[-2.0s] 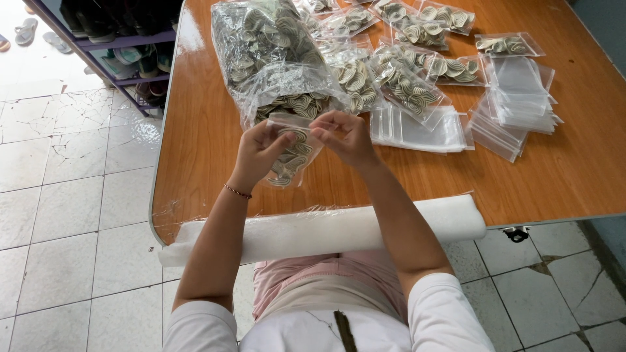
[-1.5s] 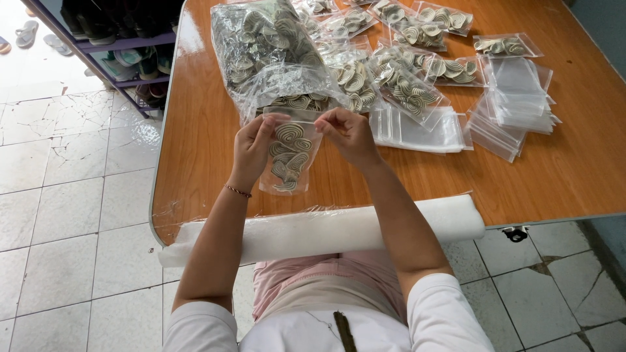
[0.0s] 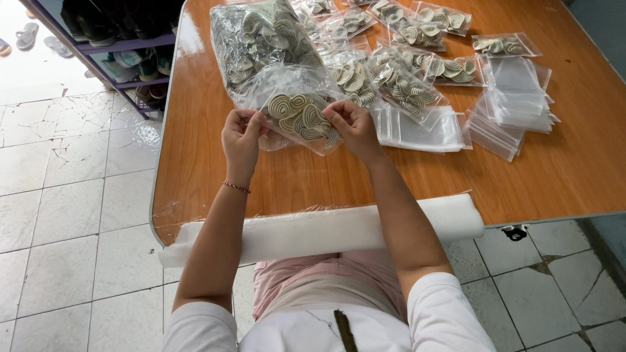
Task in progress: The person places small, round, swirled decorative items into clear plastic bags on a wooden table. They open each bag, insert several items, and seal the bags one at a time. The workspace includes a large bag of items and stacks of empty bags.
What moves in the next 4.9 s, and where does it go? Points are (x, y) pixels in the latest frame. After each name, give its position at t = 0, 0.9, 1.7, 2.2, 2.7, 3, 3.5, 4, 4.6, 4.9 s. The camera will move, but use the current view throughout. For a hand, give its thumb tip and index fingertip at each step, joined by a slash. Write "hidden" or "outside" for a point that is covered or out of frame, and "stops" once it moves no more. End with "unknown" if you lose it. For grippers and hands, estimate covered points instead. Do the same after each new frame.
small clear zip bag filled with swirled pieces: (301, 118) (366, 66) (453, 93) stops
empty clear zip bag: hidden hidden hidden hidden hidden (396, 118) (409, 125) (393, 106) (330, 93) (331, 92)
left hand: (260, 113)/(258, 115) (259, 112)/(262, 101) (270, 114)/(271, 102) (273, 117)/(272, 104) (276, 118)/(273, 104) (275, 119)/(274, 103) (276, 119)/(273, 104) (280, 122)/(279, 107) (302, 134)/(306, 118) (299, 132)/(305, 116)
right hand: (325, 111)/(323, 112) (391, 86)/(389, 84) (448, 99)/(456, 94) (370, 121)/(390, 104) (371, 127)/(387, 107) (375, 134)/(387, 100) (386, 117)/(397, 94) (399, 89)/(412, 71) (298, 135)/(294, 119) (301, 134)/(295, 125)

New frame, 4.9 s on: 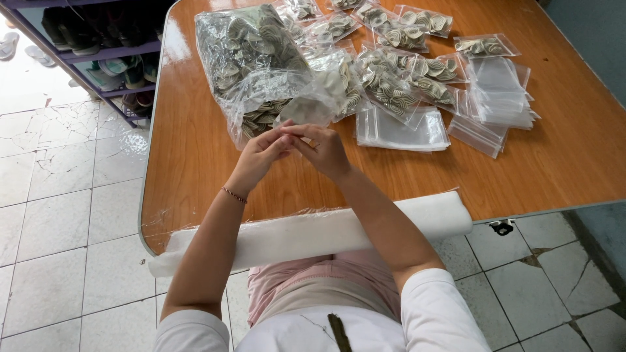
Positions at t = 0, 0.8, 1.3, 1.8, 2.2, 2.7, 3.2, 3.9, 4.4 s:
empty clear zip bag: (317, 96) (321, 93) (333, 91) (327, 89) (317, 95) (320, 90) (312, 93) (302, 94) (313, 104)
left hand: (287, 136)/(292, 120) (290, 139)/(292, 121) (275, 125)/(284, 132) (274, 132)/(272, 141) (293, 139)/(284, 125) (290, 137)/(297, 122) (289, 138)/(295, 126) (283, 139)/(289, 140) (287, 140)/(292, 132)
right hand: (289, 138)/(283, 129) (290, 138)/(296, 132) (308, 124)/(313, 125) (298, 129)/(305, 129) (291, 136)/(297, 134) (294, 132)/(299, 132) (292, 138)/(295, 138) (288, 141)/(291, 140) (291, 143)/(292, 128)

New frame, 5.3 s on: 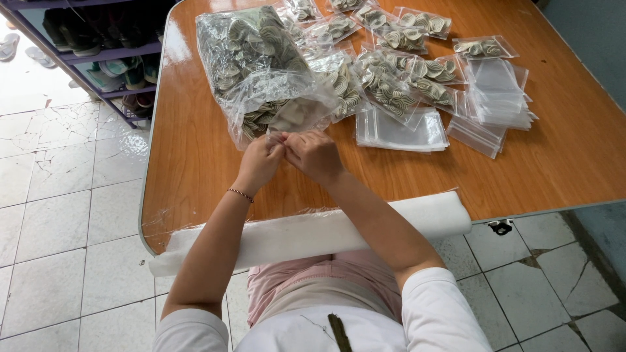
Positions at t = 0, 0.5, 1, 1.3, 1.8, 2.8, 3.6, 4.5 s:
empty clear zip bag: (306, 108) (309, 112) (317, 121) (318, 114) (311, 114) (312, 97) (301, 86) (298, 90)
left hand: (282, 148)/(286, 150) (285, 153)/(285, 155) (285, 155)/(285, 158) (283, 152)/(287, 156) (286, 153)/(289, 155) (281, 143)/(287, 120) stops
right hand: (287, 147)/(291, 145) (283, 151)/(290, 148) (289, 156)/(295, 156) (290, 152)/(293, 151) (290, 153)/(297, 153) (286, 143)/(292, 143) (289, 137)/(287, 129) (285, 144)/(288, 143)

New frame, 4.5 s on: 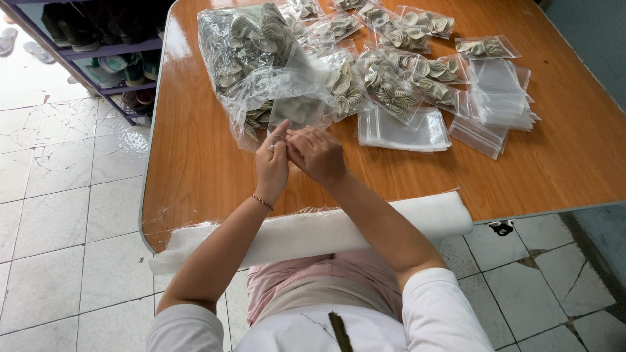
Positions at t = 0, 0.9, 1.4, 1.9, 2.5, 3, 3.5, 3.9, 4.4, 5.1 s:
empty clear zip bag: (301, 88) (258, 60) (255, 60) (252, 62) (260, 64) (257, 62) (257, 61) (261, 61) (256, 62) (268, 75)
left hand: (282, 145)/(286, 121) (252, 121)/(259, 105) (266, 124)/(272, 107) (274, 130)/(282, 111) (277, 129)/(279, 108) (277, 130)/(278, 106) (277, 129)/(278, 106) (277, 129)/(280, 109) (275, 129)/(279, 110) (286, 130)/(299, 116)
right hand: (287, 142)/(291, 142) (274, 148)/(264, 133) (280, 143)/(271, 119) (283, 145)/(271, 121) (284, 148)/(274, 117) (287, 151)/(277, 116) (291, 147)/(278, 114) (294, 145)/(280, 112) (292, 143)/(279, 112) (291, 130)/(302, 123)

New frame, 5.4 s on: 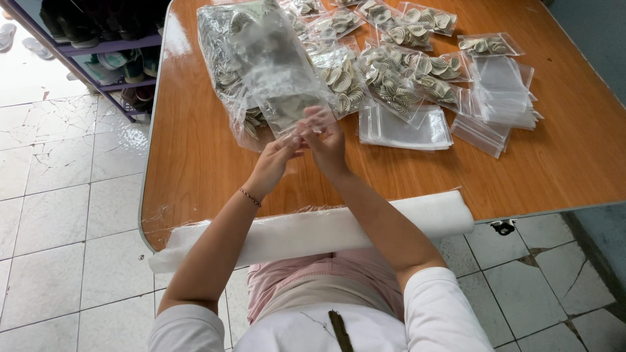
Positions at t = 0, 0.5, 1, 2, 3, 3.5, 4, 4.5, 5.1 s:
empty clear zip bag: (280, 76) (277, 77) (264, 99) (267, 115) (271, 120) (275, 142) (277, 148) (277, 159) (265, 156)
left hand: (300, 140)/(310, 132) (297, 141)/(280, 127) (296, 147)/(288, 158) (301, 151)/(291, 162) (315, 157)/(304, 150) (286, 132)/(288, 131) (284, 134)/(286, 137) (290, 135)/(290, 135) (266, 121)/(266, 122)
right hand: (303, 127)/(311, 111) (297, 126)/(303, 123) (293, 133)/(303, 130) (304, 130)/(299, 123) (304, 126)/(302, 117) (292, 137)/(291, 133) (293, 140)/(296, 136) (291, 142)/(297, 138) (294, 143)/(300, 140)

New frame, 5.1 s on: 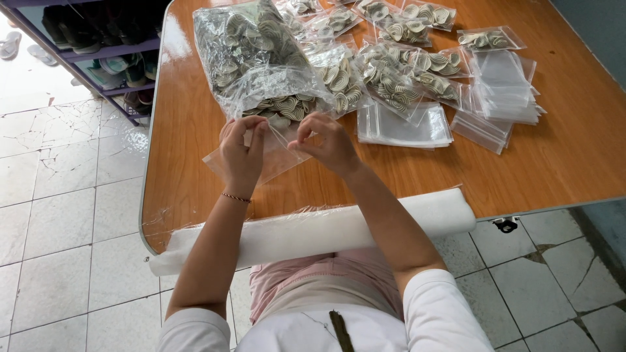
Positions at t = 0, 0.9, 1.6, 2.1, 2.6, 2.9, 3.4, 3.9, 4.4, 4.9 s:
empty clear zip bag: (263, 156) (297, 108) (307, 111) (311, 111) (310, 112) (309, 112) stops
left hand: (263, 122)/(263, 123) (244, 118)/(222, 90) (266, 123)/(267, 117) (271, 126)/(273, 120) (273, 129)/(273, 120) (274, 129)/(275, 122) (273, 130)/(276, 123) (270, 131)/(273, 130) (260, 128)/(263, 126) (267, 125)/(260, 123)
right hand: (292, 143)/(298, 140) (351, 95)/(341, 104) (358, 91)/(347, 102) (352, 93)/(341, 104) (350, 93)/(339, 105) (350, 94)/(339, 106) (354, 94)/(343, 106) (353, 94)/(345, 106) (348, 96)/(341, 106) (346, 97)/(341, 106)

